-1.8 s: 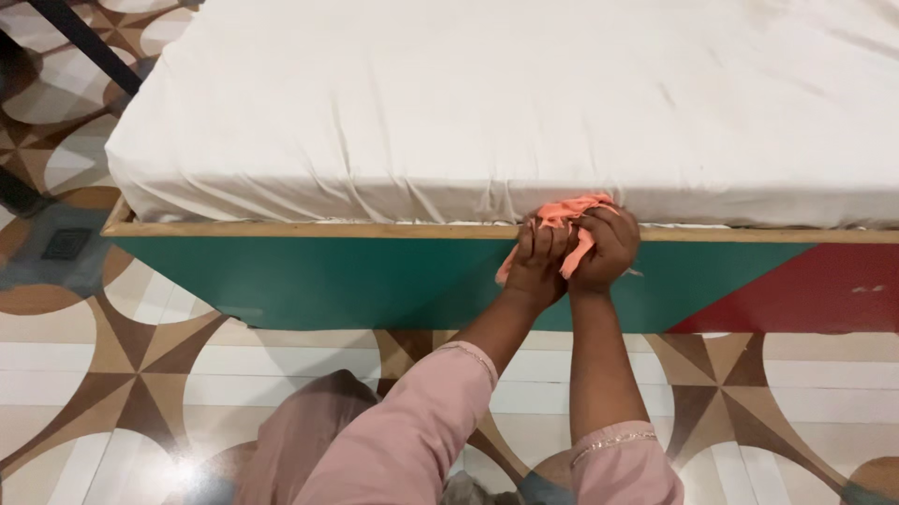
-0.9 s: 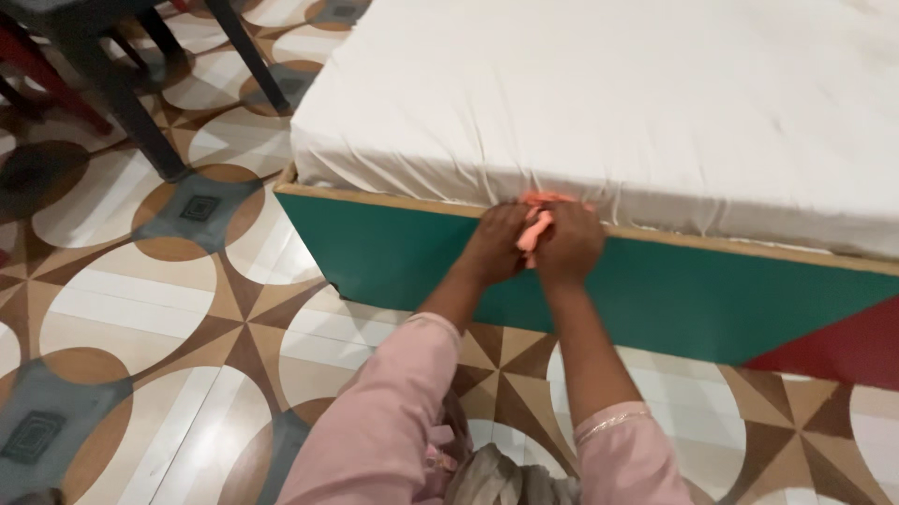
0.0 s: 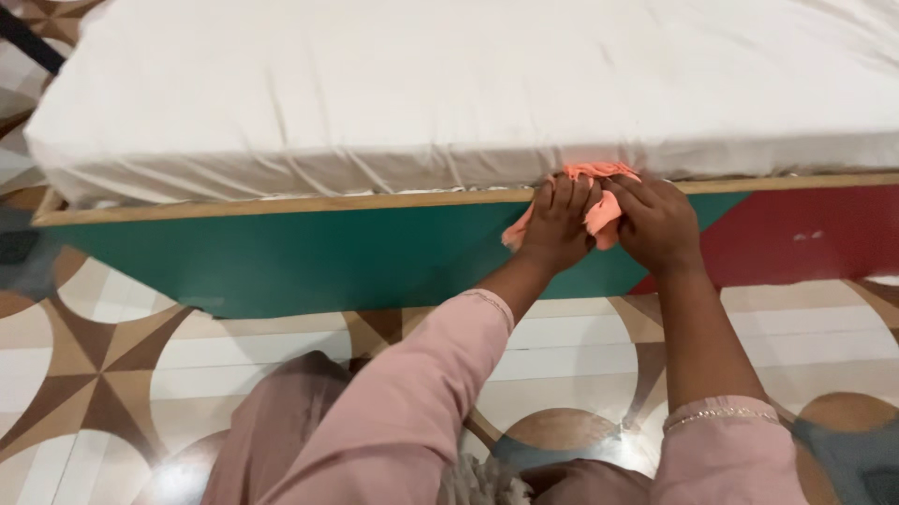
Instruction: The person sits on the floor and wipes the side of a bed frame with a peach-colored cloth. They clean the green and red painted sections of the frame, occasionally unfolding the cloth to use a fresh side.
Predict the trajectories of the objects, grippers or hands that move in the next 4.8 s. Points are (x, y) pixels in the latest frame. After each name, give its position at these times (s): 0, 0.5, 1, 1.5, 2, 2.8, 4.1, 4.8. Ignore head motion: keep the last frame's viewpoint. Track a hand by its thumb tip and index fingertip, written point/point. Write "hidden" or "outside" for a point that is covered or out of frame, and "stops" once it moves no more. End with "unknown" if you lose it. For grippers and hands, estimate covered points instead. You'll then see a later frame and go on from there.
peach-colored cloth: (596, 205) (578, 202) (349, 187) (425, 205) (606, 208) (506, 219) (569, 200) (404, 202)
left hand: (587, 229)/(594, 183) (562, 232)/(575, 191) (358, 205)/(346, 166) (432, 229)/(424, 175) (593, 217)/(609, 178) (481, 231)/(493, 199) (566, 200)/(569, 165) (400, 208)/(397, 170)
right hand: (622, 203)/(607, 184) (573, 204)/(583, 177) (372, 205)/(356, 161) (451, 221)/(435, 183) (620, 229)/(624, 188) (523, 214)/(504, 194) (577, 205)/(580, 170) (425, 203)/(410, 176)

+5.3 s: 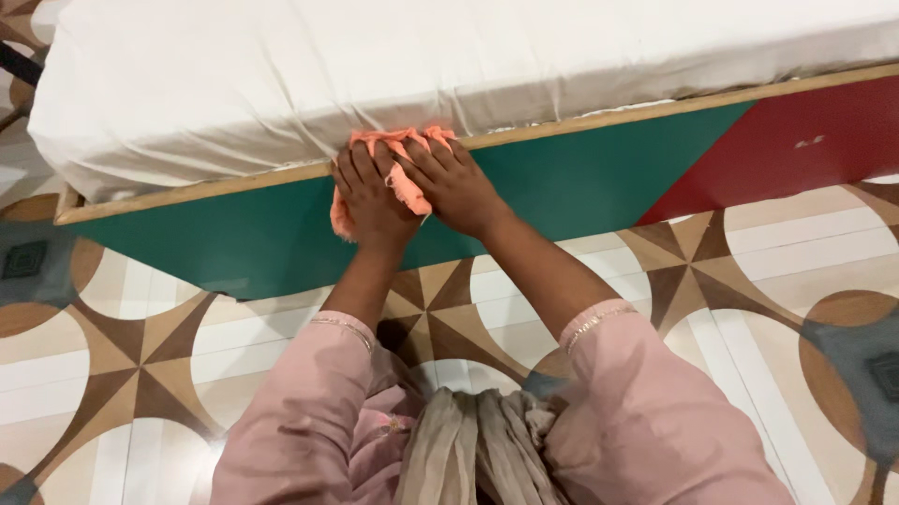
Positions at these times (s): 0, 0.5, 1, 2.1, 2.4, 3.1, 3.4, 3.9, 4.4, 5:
peach-colored cloth: (400, 174) (558, 156) (583, 155) (441, 171) (524, 146) (569, 176) (463, 183) (398, 199) (503, 183) (619, 150)
left hand: (424, 175)/(383, 140) (557, 168)/(544, 127) (574, 175)/(585, 124) (455, 185)/(427, 144) (519, 167)/(515, 122) (554, 189)/(571, 138) (451, 191)/(455, 146) (398, 195)/(376, 156) (504, 188)/(496, 149) (598, 167)/(612, 127)
right hand: (423, 187)/(398, 156) (573, 175)/(556, 133) (591, 161)/(591, 124) (483, 176)/(445, 157) (550, 162)/(537, 128) (562, 176)/(575, 142) (459, 192)/(461, 153) (403, 191)/(390, 165) (512, 184)/(505, 162) (602, 175)/(616, 148)

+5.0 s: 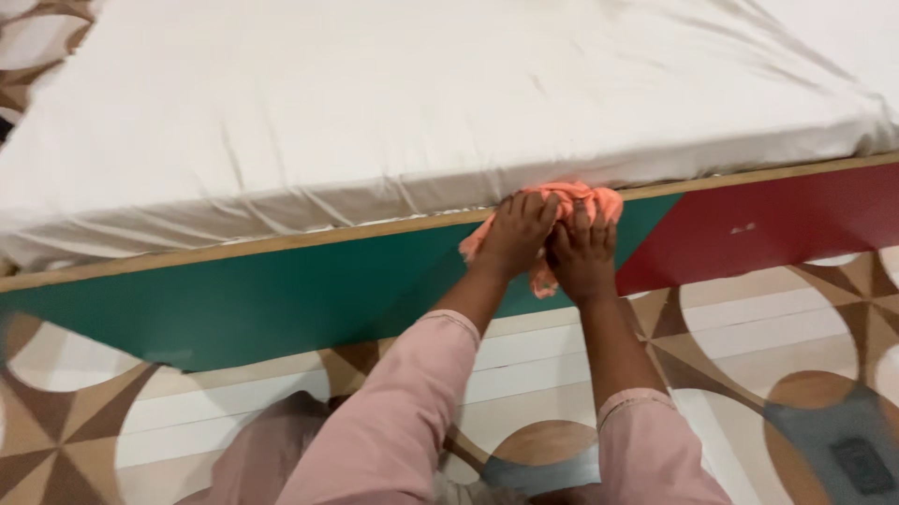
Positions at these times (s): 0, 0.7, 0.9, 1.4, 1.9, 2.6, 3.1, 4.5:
peach-colored cloth: (562, 217) (404, 243) (366, 264) (507, 238) (530, 215) (329, 261) (409, 238) (341, 244)
left hand: (543, 232)/(553, 197) (400, 238)/(396, 206) (366, 257)/(358, 223) (506, 243)/(507, 210) (519, 217)/(526, 180) (330, 261)/(312, 219) (418, 237)/(408, 199) (335, 239)/(329, 203)
right hand: (549, 240)/(559, 216) (405, 232)/(407, 220) (368, 258)/(367, 238) (510, 243)/(509, 214) (525, 218)/(531, 188) (326, 256)/(321, 238) (422, 238)/(416, 218) (340, 236)/(343, 212)

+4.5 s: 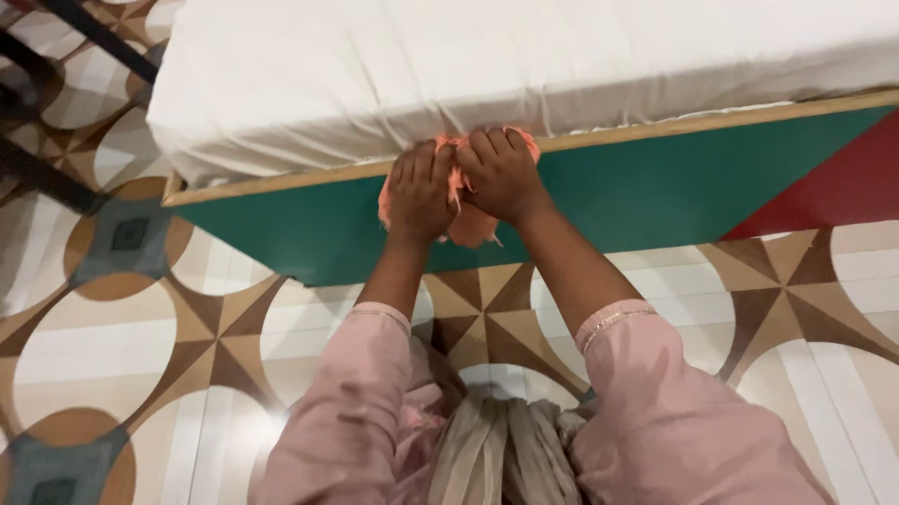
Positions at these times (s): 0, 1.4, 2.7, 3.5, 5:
peach-colored cloth: (459, 187) (552, 209) (480, 189) (670, 170) (450, 207)
left hand: (453, 181)/(450, 144) (503, 214)/(507, 210) (460, 208)/(433, 183) (668, 188)/(685, 154) (456, 201)/(437, 167)
right hand: (458, 178)/(464, 153) (567, 151)/(563, 156) (507, 172)/(511, 127) (681, 180)/(706, 150) (458, 230)/(451, 179)

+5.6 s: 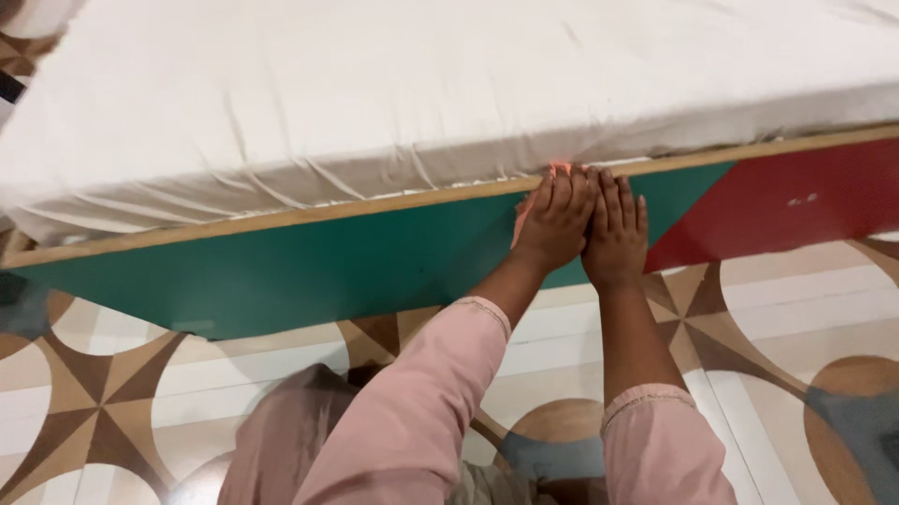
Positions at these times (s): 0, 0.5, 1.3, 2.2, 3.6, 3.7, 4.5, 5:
peach-colored cloth: (556, 194) (549, 175) (371, 247) (613, 175) (478, 227) (537, 217) (485, 198) (517, 216)
left hand: (580, 211)/(588, 166) (527, 193)/(537, 159) (374, 243)/(354, 207) (602, 199)/(605, 157) (491, 227)/(470, 189) (549, 211)/(531, 176) (491, 219)/(490, 176) (395, 247)/(377, 204)
right hand: (589, 213)/(600, 179) (528, 193)/(551, 162) (387, 252)/(372, 216) (602, 185)/(618, 161) (497, 207)/(482, 182) (549, 196)/(541, 175) (496, 217)/(503, 184) (400, 245)/(393, 210)

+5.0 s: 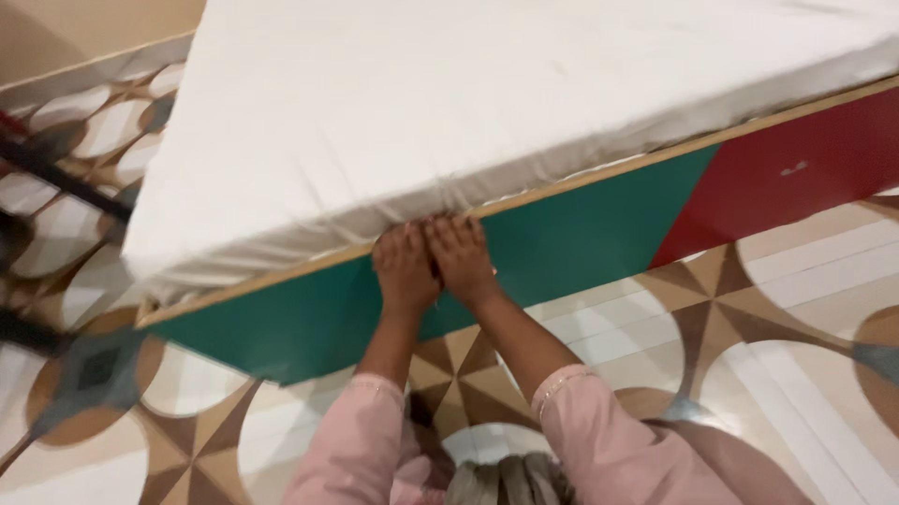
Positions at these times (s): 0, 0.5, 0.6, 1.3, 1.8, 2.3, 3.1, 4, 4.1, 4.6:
peach-colored cloth: (533, 214) (564, 224) (582, 209) (563, 200) (488, 233) (519, 274) (545, 174) (561, 195) (530, 180) (525, 267)
left hand: (436, 253)/(417, 219) (574, 217)/(548, 189) (589, 213)/(567, 180) (556, 220)/(552, 187) (468, 241)/(463, 212) (466, 283)/(496, 281) (515, 225)/(509, 191) (504, 264)/(499, 238) (484, 279)/(464, 260) (518, 292)/(513, 277)
right hand: (439, 252)/(430, 223) (567, 195)/(561, 180) (583, 187)/(583, 177) (571, 182)/(572, 177) (520, 207)/(495, 186) (532, 208)/(520, 212) (523, 180)/(546, 149) (527, 201)/(544, 173) (507, 206)/(522, 171) (534, 247)/(527, 223)

